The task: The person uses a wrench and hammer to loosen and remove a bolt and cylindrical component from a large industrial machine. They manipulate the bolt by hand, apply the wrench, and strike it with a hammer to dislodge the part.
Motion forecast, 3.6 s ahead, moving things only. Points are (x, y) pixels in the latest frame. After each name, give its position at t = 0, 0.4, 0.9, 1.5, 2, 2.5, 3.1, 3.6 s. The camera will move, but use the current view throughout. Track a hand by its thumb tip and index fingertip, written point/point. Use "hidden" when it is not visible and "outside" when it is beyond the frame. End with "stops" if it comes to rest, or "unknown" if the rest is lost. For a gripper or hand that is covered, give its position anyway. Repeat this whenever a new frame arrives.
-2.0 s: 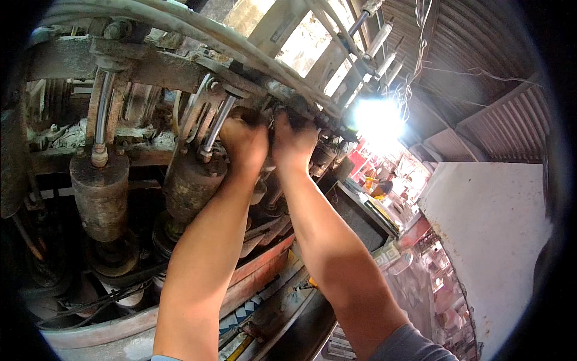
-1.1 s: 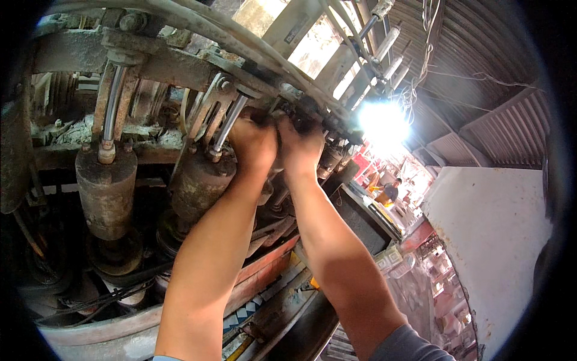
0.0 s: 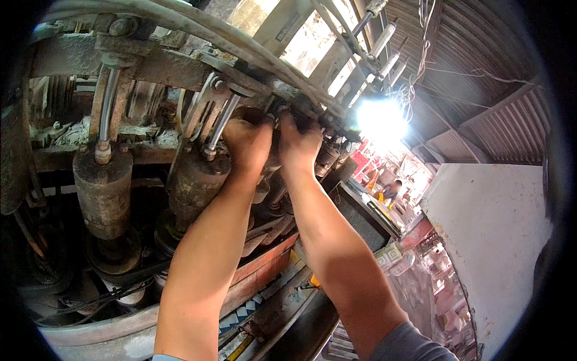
left hand: (266, 121)/(264, 115) (260, 122)/(258, 113) (254, 118)/(252, 119) (253, 130)/(252, 121) (255, 129)/(253, 120) (258, 127)/(259, 121) (260, 128)/(259, 123) (257, 119)/(257, 120)

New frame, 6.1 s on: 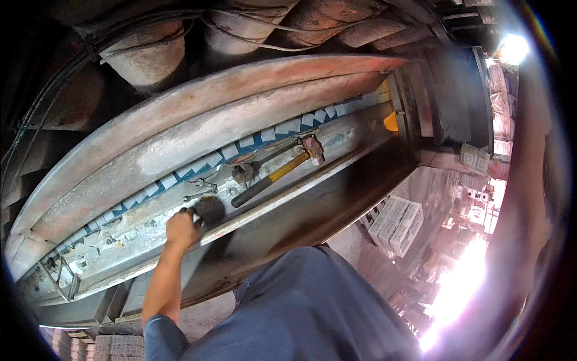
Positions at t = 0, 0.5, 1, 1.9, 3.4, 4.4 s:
metal wrench: (199, 193) (205, 185) (217, 173) hidden hidden (473, 59)
left hand: (200, 221)/(193, 212) (193, 201)/(194, 190) (210, 189)/(212, 175) (207, 199)/(207, 191) unknown

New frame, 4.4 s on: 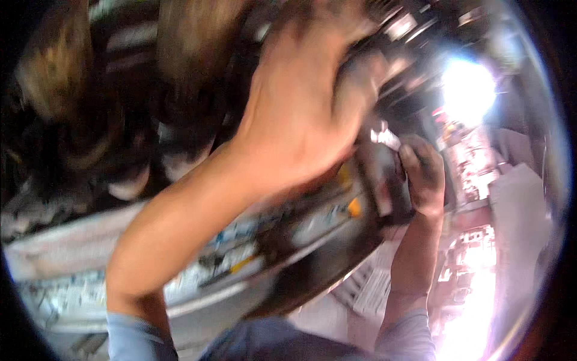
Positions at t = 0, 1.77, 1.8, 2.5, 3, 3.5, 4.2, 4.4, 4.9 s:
metal wrench: (388, 138) (264, 243) (271, 237) outside outside outside outside outside outside
left hand: (347, 88)/(335, 43) (253, 252)/(255, 245) (260, 244)/(263, 236) outside outside outside outside stops
right hand: (397, 152)/(391, 142) (273, 252)/(270, 240) (282, 246)/(278, 233) outside outside (366, 0)/outside outside outside (375, 4)/outside

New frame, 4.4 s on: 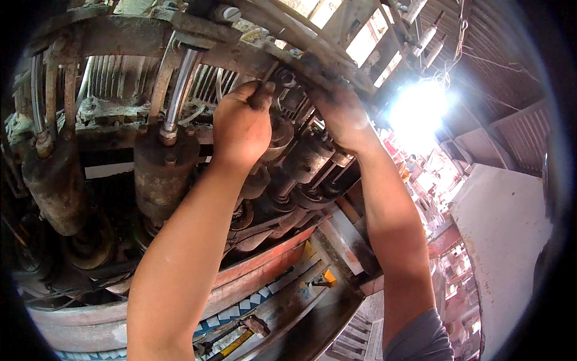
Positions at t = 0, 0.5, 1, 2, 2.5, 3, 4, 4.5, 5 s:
metal wrench: (305, 87) (294, 97) (304, 86) (302, 85) (291, 98) (303, 92) (292, 101) (307, 87) (303, 88)
right hand: (311, 92)/(305, 75) (300, 115)/(299, 105) (309, 94)/(299, 79) (307, 90)/(298, 74) (293, 111)/(291, 99) (307, 103)/(303, 85) (300, 116)/(301, 108) (314, 91)/(303, 77) (313, 89)/(294, 82)

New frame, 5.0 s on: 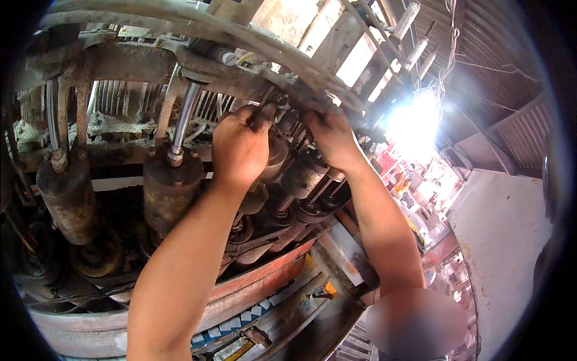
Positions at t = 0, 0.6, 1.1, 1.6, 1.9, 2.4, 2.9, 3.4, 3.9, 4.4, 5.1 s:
metal wrench: (298, 108) (295, 122) (298, 110) (298, 109) (299, 109) (284, 120) (301, 110) (302, 111) (295, 118) (295, 114) (289, 121)
right hand: (307, 110)/(290, 103) (300, 131)/(303, 122) (304, 119)/(299, 102) (304, 119)/(304, 110) (303, 115)/(299, 98) (292, 132)/(292, 126) (306, 112)/(300, 103) (307, 115)/(291, 96) (296, 125)/(294, 116) (302, 128)/(300, 119) (290, 132)/(289, 124)

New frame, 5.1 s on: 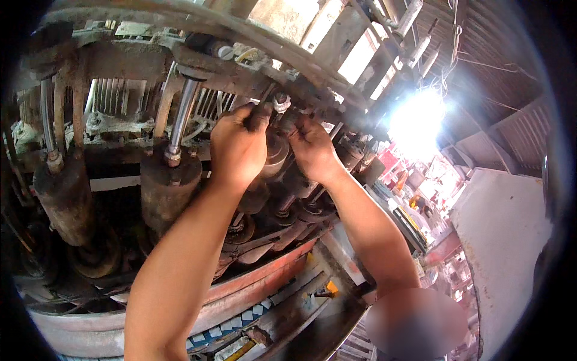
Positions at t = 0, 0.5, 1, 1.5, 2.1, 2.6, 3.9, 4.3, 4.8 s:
metal wrench: (287, 119) (295, 108) (292, 116) (289, 114) (284, 117) (294, 106) (291, 117) (298, 105) (285, 119)
right hand: (288, 130)/(287, 122) (303, 120)/(300, 109) (294, 125)/(291, 119) (296, 126)/(297, 115) (283, 129)/(282, 116) (300, 118)/(296, 101) (298, 125)/(297, 114) (300, 110)/(297, 97) (285, 131)/(282, 119)

